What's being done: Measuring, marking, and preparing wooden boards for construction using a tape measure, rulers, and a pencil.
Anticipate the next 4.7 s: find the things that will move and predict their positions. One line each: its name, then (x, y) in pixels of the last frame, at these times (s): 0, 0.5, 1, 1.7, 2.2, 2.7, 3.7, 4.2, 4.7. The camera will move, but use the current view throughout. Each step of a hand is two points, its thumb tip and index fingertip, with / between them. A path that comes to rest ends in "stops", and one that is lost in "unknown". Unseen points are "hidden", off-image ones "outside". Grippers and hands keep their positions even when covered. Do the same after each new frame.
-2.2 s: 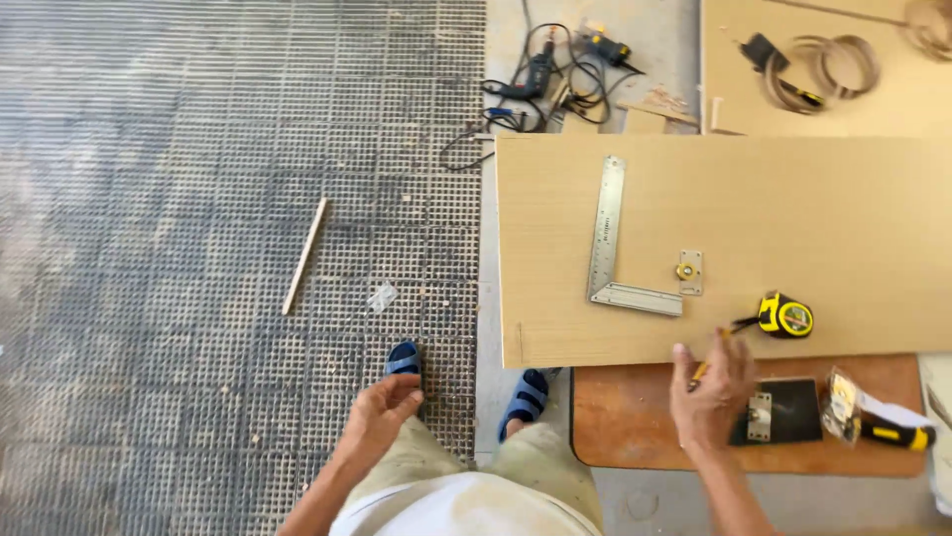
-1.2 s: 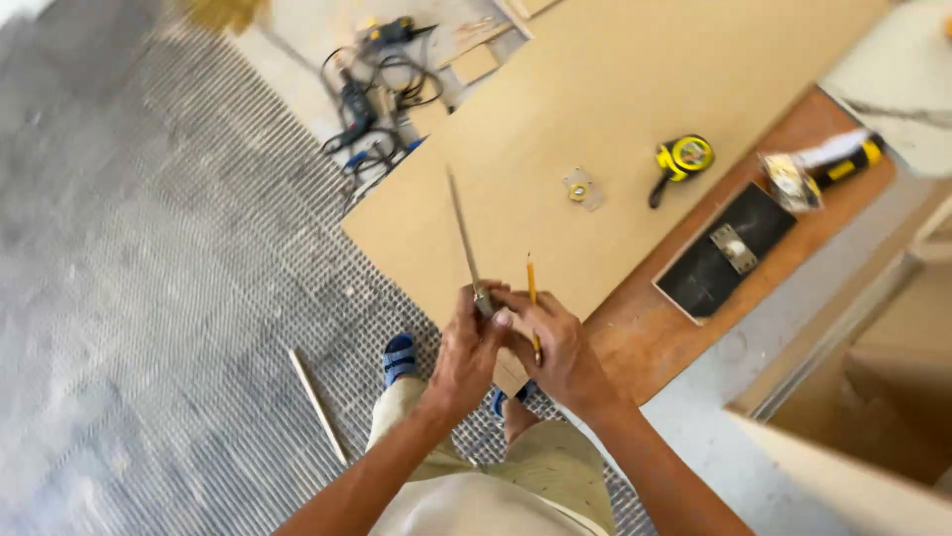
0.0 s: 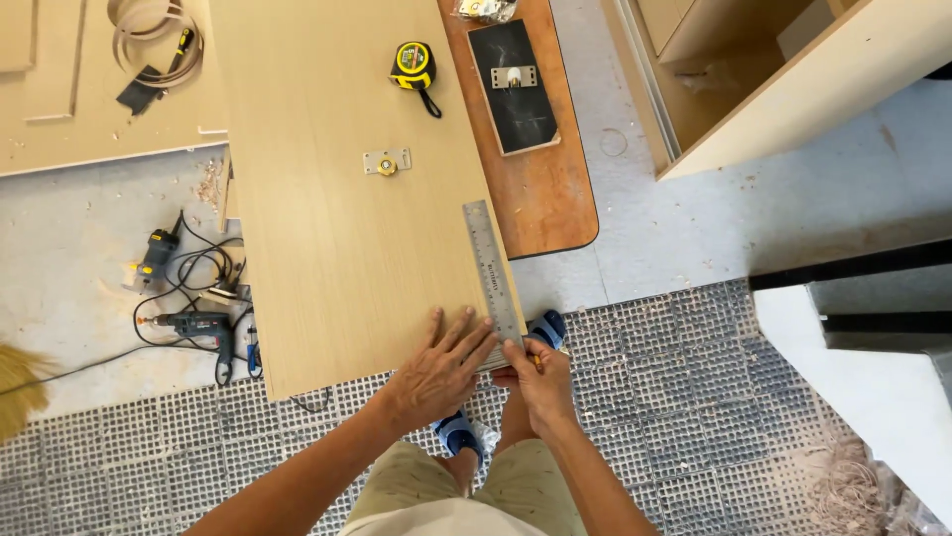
metal try square: (492, 284) (492, 281) (488, 281) (490, 283) (397, 309) (330, 361) (377, 277) (367, 287) (368, 309)
yellow pencil: (537, 362) (578, 363) (548, 358) (577, 367) hidden hidden (567, 441) (569, 324) (451, 297)
left hand: (474, 380)/(494, 333) (475, 381)/(495, 332) (474, 378)/(495, 331) (472, 381)/(492, 334) (392, 411)/(382, 378) (342, 457)/(325, 425) (352, 359)/(352, 325) (345, 362)/(349, 331) (388, 398)/(364, 367)
right hand: (506, 343)/(499, 346) (577, 342)/(560, 338) (531, 350)/(529, 333) (555, 350)/(553, 332) unknown

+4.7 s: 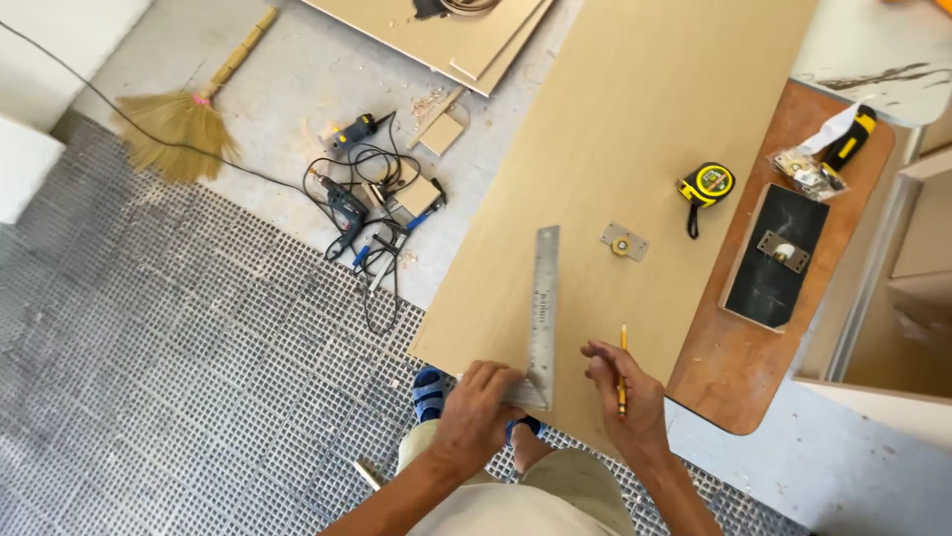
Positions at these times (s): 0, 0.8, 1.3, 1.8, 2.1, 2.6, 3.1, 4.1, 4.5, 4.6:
metal try square: (543, 325) (560, 275) (698, 302) (657, 345) (607, 338) (504, 346) (447, 327) (422, 285) stops
yellow pencil: (623, 369) (670, 474) (769, 401) (715, 434) (616, 444) (589, 401) (503, 256) (390, 335) stops
left hand: (518, 414)/(521, 377) (551, 367)/(553, 325) (672, 408)/(672, 365) (649, 446)/(637, 383) (616, 418)/(599, 365) (534, 378)/(513, 350) (407, 390)/(394, 396) (387, 382)/(377, 387) stops
right hand: (596, 363)/(594, 345) (653, 443)/(658, 420) (732, 370)/(711, 361) (679, 415)/(669, 402) (590, 442)/(600, 393) (546, 425)/(557, 373) (482, 290)/(481, 256) (379, 345)/(375, 345) stops

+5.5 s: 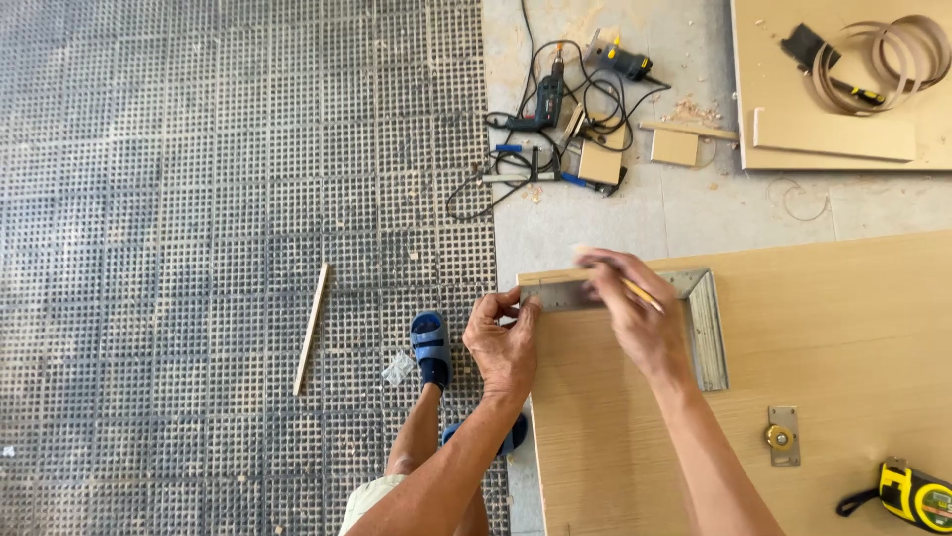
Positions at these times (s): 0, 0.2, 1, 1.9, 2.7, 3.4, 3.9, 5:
metal try square: (598, 292) (617, 301) (664, 214) (639, 370) (631, 357) (633, 361) (629, 358) (700, 357)
yellow pencil: (628, 284) (714, 346) (568, 319) (447, 451) (559, 299) (590, 319) (580, 316) (552, 450)
left hand: (534, 300)/(524, 298) (535, 315)/(513, 305) (609, 252)/(651, 217) (643, 274)/(630, 323) (643, 279)/(629, 314) (638, 281)/(630, 318) (634, 279)/(625, 313) (704, 267)/(699, 314)
right hand: (605, 278)/(596, 264) (673, 337)/(705, 316) (544, 297)/(607, 297) (467, 428)/(482, 461) (577, 290)/(579, 300) (607, 306)/(596, 299) (591, 308)/(580, 308) (562, 451)/(559, 441)

